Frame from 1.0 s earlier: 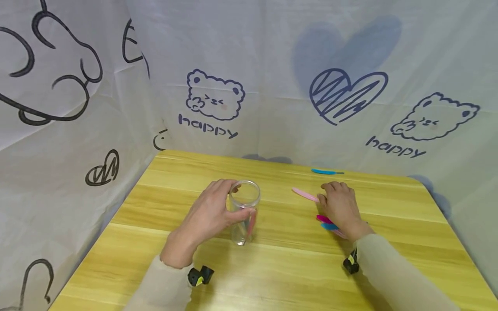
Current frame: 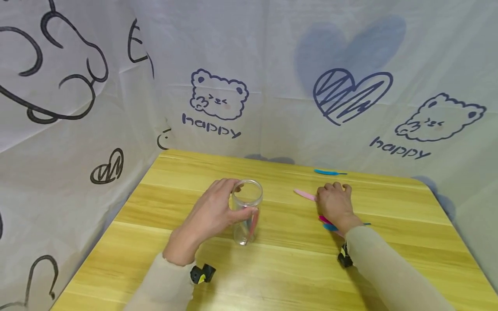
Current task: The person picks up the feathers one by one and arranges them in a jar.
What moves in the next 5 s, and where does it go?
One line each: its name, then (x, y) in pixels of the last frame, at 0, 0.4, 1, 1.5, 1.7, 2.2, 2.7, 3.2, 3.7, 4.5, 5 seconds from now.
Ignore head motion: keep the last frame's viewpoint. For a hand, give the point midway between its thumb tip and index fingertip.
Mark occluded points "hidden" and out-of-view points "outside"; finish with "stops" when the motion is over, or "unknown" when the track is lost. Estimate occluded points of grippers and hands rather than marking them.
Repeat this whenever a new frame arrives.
light pink feather: (307, 196) (307, 196) (307, 195) (306, 198) (308, 196) (306, 189) (300, 182) (292, 177) (277, 172) (244, 164) (235, 169)
right hand: (312, 195) (309, 197) (308, 199) (309, 195) (311, 191) (309, 188) (303, 185) (296, 182) (282, 175) (249, 173) (241, 176)

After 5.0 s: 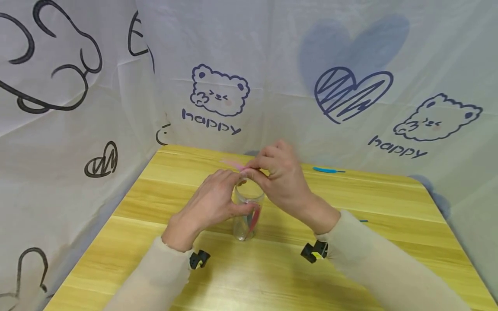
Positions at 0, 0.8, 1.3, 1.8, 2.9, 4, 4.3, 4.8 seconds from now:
right hand: (243, 172) (243, 179) (260, 173) (297, 169) (331, 177) (317, 176) (318, 178) (316, 185)

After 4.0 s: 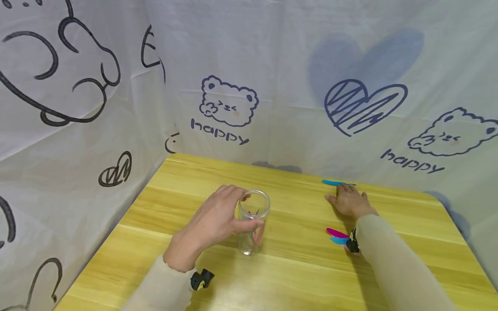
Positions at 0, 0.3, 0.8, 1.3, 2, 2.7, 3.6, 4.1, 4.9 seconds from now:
blue feather: (335, 183) (334, 186) (332, 192) (320, 204) (299, 223) (302, 228) (302, 223) (300, 227) (301, 233)
right hand: (326, 187) (327, 190) (325, 197) (313, 209) (294, 234) (308, 223) (302, 225) (302, 226) (307, 228)

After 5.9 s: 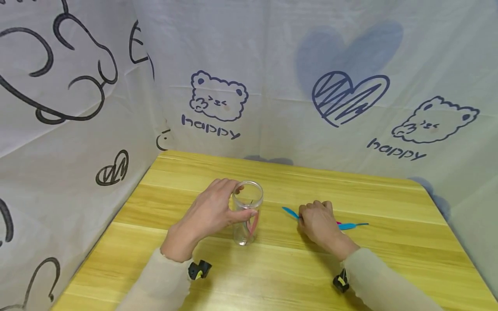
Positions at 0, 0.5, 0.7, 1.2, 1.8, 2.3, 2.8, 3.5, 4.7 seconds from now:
blue feather: (293, 213) (292, 216) (293, 212) (293, 207) (293, 201) (285, 184) (262, 170) (244, 169) hidden
right hand: (297, 216) (295, 215) (294, 211) (293, 207) (293, 202) (285, 188) (264, 175) (245, 178) (307, 190)

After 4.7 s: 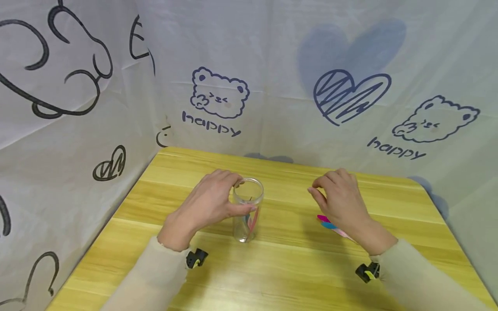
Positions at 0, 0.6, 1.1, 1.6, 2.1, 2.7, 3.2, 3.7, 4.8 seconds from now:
blue feather: (329, 225) (338, 225) (337, 223) (340, 216) (347, 212) (351, 216) (350, 209) (346, 213) (346, 212)
right hand: (307, 188) (337, 213) (338, 223) (342, 217) (348, 210) (353, 216) (350, 217) (346, 216) (345, 213)

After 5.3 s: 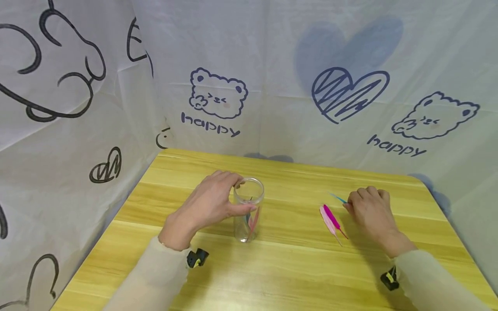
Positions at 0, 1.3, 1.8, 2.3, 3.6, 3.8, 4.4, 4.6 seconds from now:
blue feather: (341, 200) (321, 187) (317, 185) (311, 182) (264, 166) (252, 164) (232, 165) (232, 165)
right hand: (343, 201) (323, 191) (321, 190) (313, 187) (270, 171) (258, 170) (242, 174) (241, 176)

